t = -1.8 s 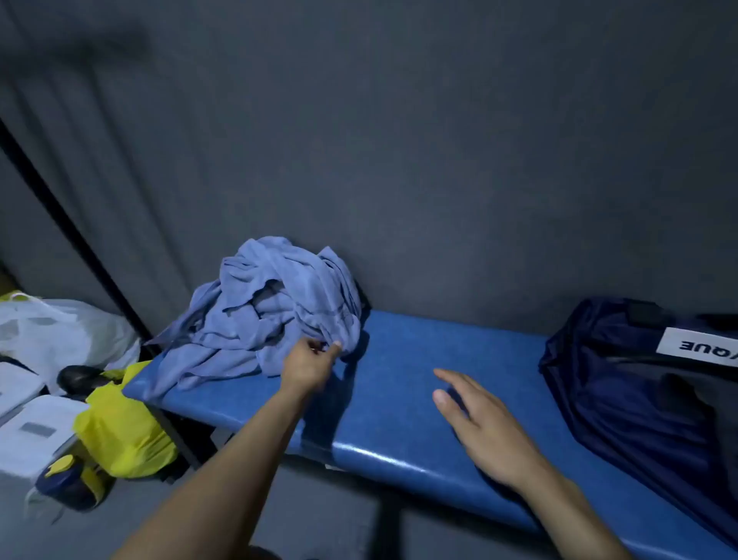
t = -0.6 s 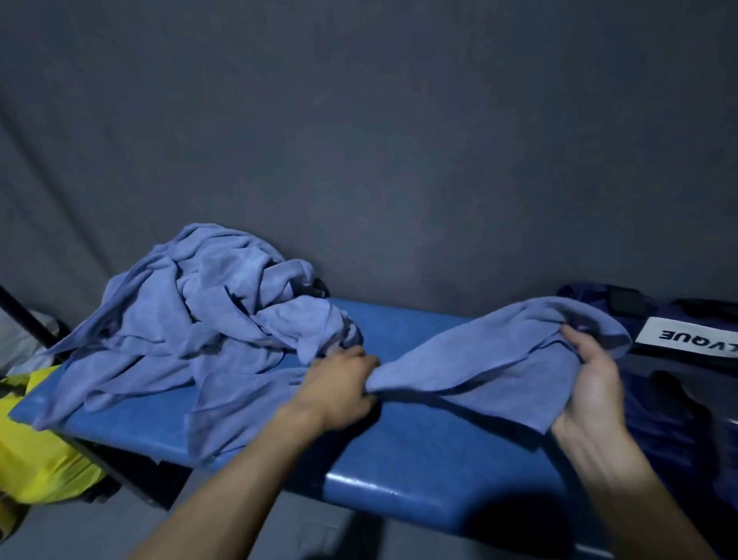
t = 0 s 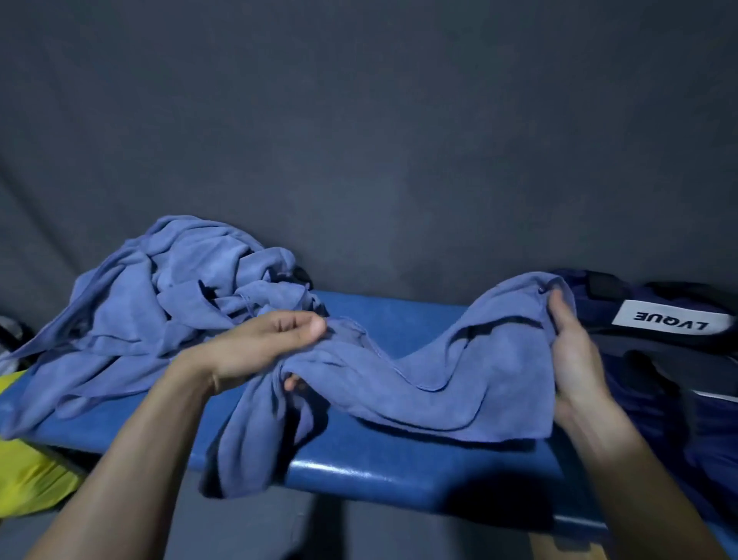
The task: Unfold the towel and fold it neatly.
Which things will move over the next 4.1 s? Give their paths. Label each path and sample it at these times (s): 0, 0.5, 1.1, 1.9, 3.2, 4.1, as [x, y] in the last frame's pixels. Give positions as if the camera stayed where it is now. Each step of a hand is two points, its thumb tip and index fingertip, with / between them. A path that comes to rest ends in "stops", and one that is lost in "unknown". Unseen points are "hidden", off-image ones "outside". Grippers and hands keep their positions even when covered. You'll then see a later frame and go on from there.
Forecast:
blue yoga fitness towel: [409, 387] [410, 400] [372, 421] [405, 395] [357, 393] [369, 439]
left hand: [330, 331]/[313, 362] [309, 317]/[314, 339] [370, 340]/[371, 345] [343, 318]/[341, 325] [166, 255]/[153, 288] [391, 317]/[387, 330]
right hand: [546, 288]/[510, 309] [541, 337]/[535, 343] [404, 348]/[400, 355] [514, 309]/[517, 316] [507, 330]/[524, 355] [436, 310]/[443, 345]

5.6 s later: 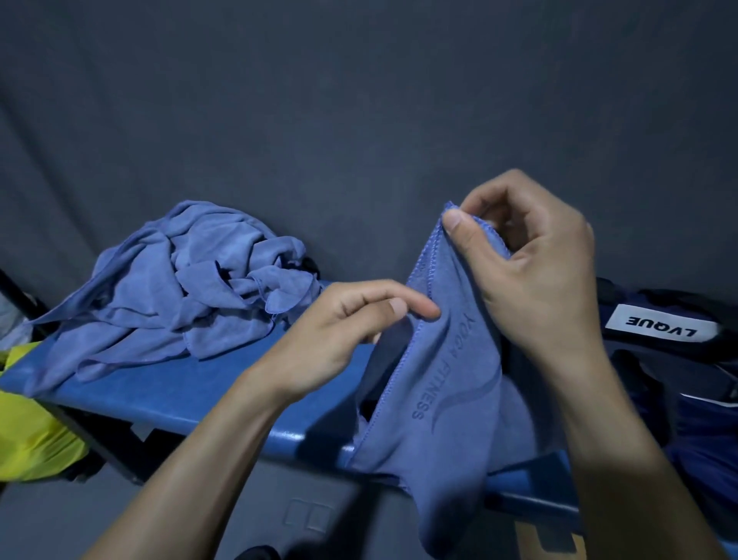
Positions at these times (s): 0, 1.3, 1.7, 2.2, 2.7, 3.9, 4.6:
blue yoga fitness towel: [450, 381] [418, 345] [405, 343] [431, 342] [418, 316] [414, 234] [401, 416]
left hand: [404, 308]/[426, 316] [315, 293]/[310, 307] [301, 261]/[295, 270] [292, 251]/[288, 254] [264, 226]/[282, 233] [268, 161]/[281, 162] [274, 424]/[283, 429]
right hand: [455, 212]/[468, 229] [559, 233]/[562, 242] [569, 258]/[559, 262] [590, 247]/[596, 256] [616, 234]/[612, 245] [574, 190]/[572, 204] [532, 479]/[537, 482]

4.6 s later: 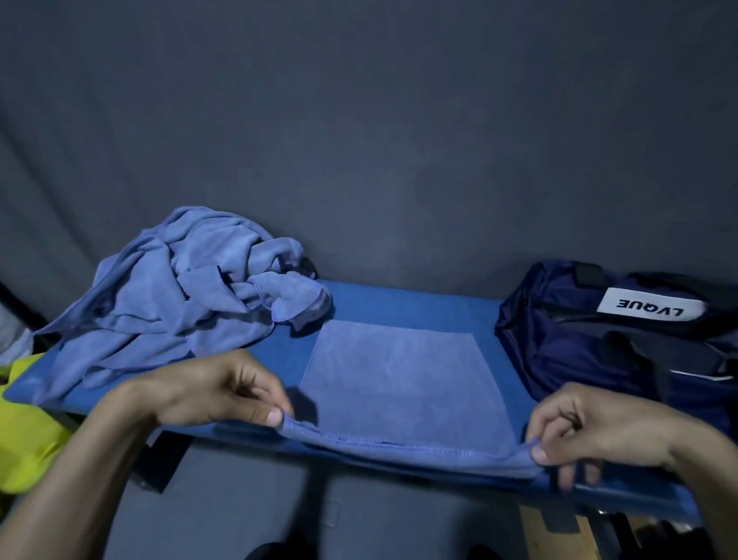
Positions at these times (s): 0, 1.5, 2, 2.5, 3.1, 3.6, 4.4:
blue yoga fitness towel: [404, 404] [402, 369] [407, 371] [396, 371] [391, 371] [393, 370] [409, 370]
left hand: [282, 417]/[290, 421] [431, 385]/[429, 365] [427, 380]/[411, 382] [425, 384]/[414, 384] [426, 385]/[411, 385] [427, 385]/[417, 383] [462, 332]/[462, 334]
right hand: [531, 457]/[536, 460] [425, 376]/[431, 376] [469, 357]/[475, 358] [459, 365]/[441, 362] [445, 362]/[437, 355] [468, 337]/[464, 337] [479, 324]/[482, 311]

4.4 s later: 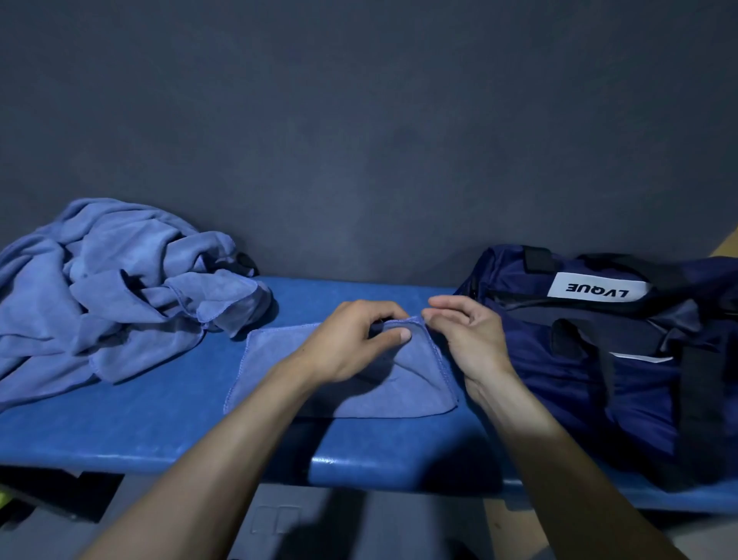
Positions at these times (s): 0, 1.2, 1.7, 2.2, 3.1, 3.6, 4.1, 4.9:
blue yoga fitness towel: [352, 375] [353, 376] [352, 377] [359, 372] [346, 373] [347, 374] [345, 373] [337, 340]
left hand: [407, 331]/[407, 332] [387, 318]/[390, 331] [395, 321]/[401, 327] [357, 313]/[364, 310] [258, 332]/[258, 334] [270, 340]/[262, 343] [274, 346]/[262, 343] [195, 312]/[194, 304]
right hand: [427, 319]/[430, 304] [399, 329]/[402, 327] [404, 322]/[412, 313] [433, 312]/[436, 320] [418, 325]/[424, 333] [406, 326]/[415, 333] [403, 331]/[416, 342] [470, 290]/[460, 291]

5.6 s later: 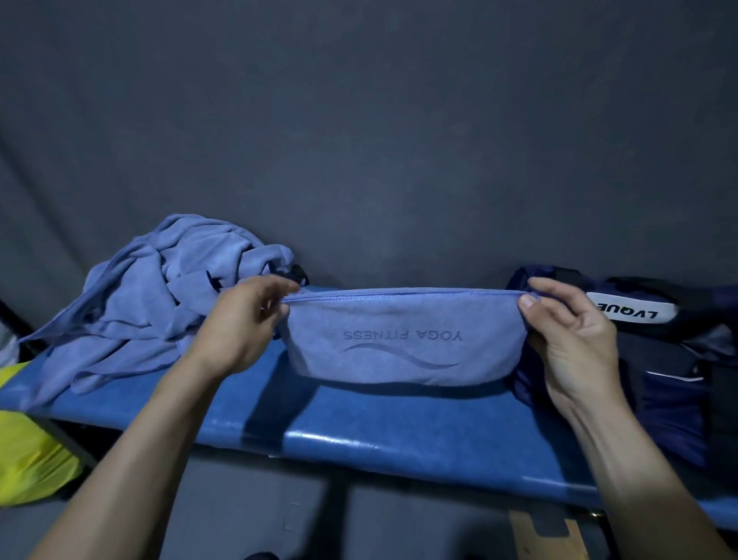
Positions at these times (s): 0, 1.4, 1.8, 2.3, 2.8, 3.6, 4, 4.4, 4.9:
blue yoga fitness towel: [404, 337] [398, 330] [348, 354] [382, 357] [395, 276] [378, 367] [378, 370] [375, 362] [379, 359]
left hand: [281, 304]/[300, 293] [280, 265]/[280, 285] [375, 250]/[356, 258] [370, 299]/[366, 284] [360, 210]/[360, 209] [344, 437]/[355, 413] [335, 441]/[355, 419] [337, 403]/[337, 409] [336, 371]/[318, 394]
right hand: [521, 298]/[533, 281] [519, 297]/[518, 326] [442, 357]/[453, 367] [412, 256]/[413, 269] [454, 209]/[447, 213] [428, 430]/[406, 389] [433, 449]/[411, 421] [418, 407]/[427, 420] [422, 379]/[428, 401]

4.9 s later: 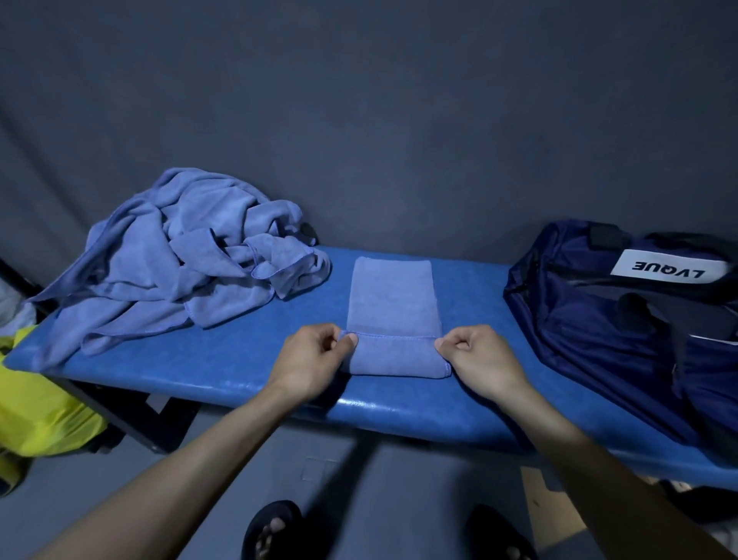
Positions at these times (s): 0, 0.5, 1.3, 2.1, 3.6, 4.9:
blue yoga fitness towel: [395, 321] [395, 318] [392, 316] [390, 331] [393, 332] [414, 299]
left hand: [351, 333]/[333, 356] [357, 334]/[348, 326] [352, 350]/[355, 342] [346, 333]/[326, 360] [349, 313]/[340, 344] [386, 278]/[387, 268]
right hand: [441, 341]/[448, 364] [438, 340]/[456, 335] [438, 361]/[427, 348] [429, 328]/[450, 353] [432, 318]/[448, 345] [448, 270]/[439, 282]

